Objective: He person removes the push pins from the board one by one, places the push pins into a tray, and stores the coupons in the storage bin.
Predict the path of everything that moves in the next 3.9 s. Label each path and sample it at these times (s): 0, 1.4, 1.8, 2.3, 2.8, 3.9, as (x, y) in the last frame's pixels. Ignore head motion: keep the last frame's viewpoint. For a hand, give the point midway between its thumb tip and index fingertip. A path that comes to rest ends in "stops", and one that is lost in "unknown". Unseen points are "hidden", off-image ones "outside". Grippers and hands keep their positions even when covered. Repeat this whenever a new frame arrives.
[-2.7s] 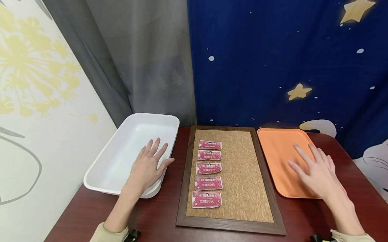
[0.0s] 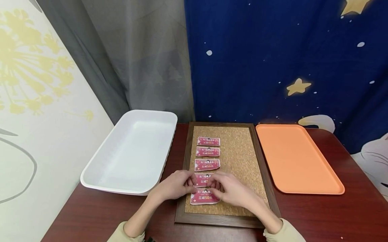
small metal push pin: (206, 191) (205, 190) (205, 190) (205, 190) (206, 190) (222, 174)
right hand: (206, 190) (203, 192) (203, 193) (204, 193) (204, 193) (221, 178)

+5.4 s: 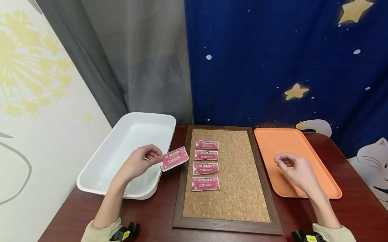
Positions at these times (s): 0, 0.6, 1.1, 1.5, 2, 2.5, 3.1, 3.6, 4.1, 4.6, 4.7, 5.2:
pink coupon: (174, 159) (156, 145) (145, 150) (141, 154) (138, 157) stops
small metal push pin: (275, 159) (290, 154) (295, 158) (297, 161) (297, 164) stops
left hand: (157, 159) (140, 148) (129, 151) (125, 154) (122, 159) (121, 158) (131, 151) (145, 148) (161, 152) (180, 163) (183, 165) (189, 175)
right hand: (273, 160) (288, 154) (294, 159) (296, 163) (297, 166) (298, 165) (297, 159) (288, 154) (272, 151) (253, 155) (249, 156) (231, 163)

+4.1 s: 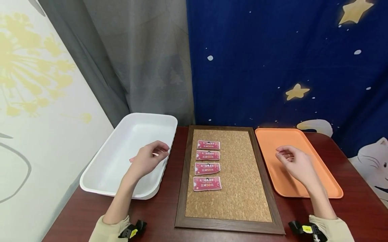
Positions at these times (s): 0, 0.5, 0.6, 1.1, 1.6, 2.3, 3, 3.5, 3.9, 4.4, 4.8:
left hand: (163, 153) (182, 164) (185, 166) (191, 176) (193, 181) stops
right hand: (273, 152) (255, 156) (251, 157) (233, 164) (213, 172) (206, 180) stops

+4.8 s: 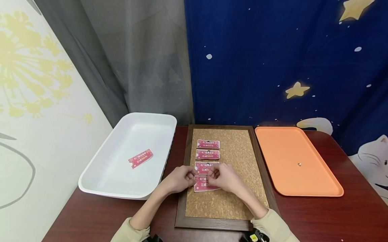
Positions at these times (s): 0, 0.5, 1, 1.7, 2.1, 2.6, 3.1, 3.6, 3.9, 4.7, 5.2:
pink coupon: (206, 184) (204, 180) (198, 173) (181, 157) (169, 150) (155, 148) (145, 151) (141, 156) (142, 158) stops
small metal push pin: (208, 176) (215, 168) (227, 162) (250, 156) (265, 158) (286, 160) (303, 161) (306, 166) stops
left hand: (192, 181) (189, 176) (183, 170) (165, 157) (153, 151) (139, 150) (131, 154) (127, 159) (126, 161) (125, 160) (128, 156)
right hand: (207, 179) (213, 171) (225, 164) (247, 158) (263, 158) (284, 160) (302, 162) (306, 167) (306, 168) (306, 166) (300, 162)

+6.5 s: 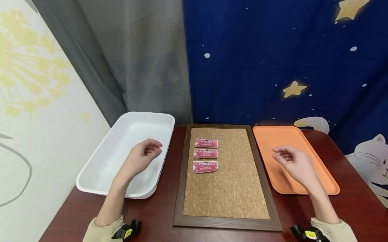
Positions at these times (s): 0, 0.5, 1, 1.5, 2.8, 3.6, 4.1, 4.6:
left hand: (156, 150) (173, 153) (188, 157) (192, 159) (193, 164) stops
right hand: (270, 153) (256, 156) (239, 158) (221, 159) (204, 164) (204, 165) (204, 164) (206, 162)

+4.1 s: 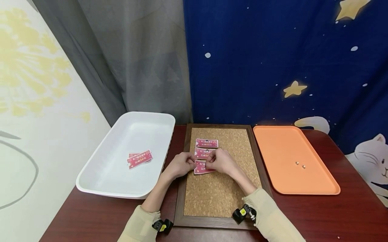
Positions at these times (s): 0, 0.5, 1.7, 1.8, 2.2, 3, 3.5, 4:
pink coupon: (204, 168) (205, 167) (191, 155) (188, 153) (176, 148) (153, 151) (144, 154) (140, 158)
small metal push pin: (207, 162) (209, 160) (247, 148) (250, 147) (264, 148) (288, 157) (302, 162) (298, 167)
left hand: (192, 165) (192, 164) (176, 154) (172, 153) (161, 149) (138, 153) (130, 156) (125, 160)
right hand: (205, 164) (207, 162) (244, 150) (248, 149) (262, 149) (287, 157) (300, 163) (296, 168)

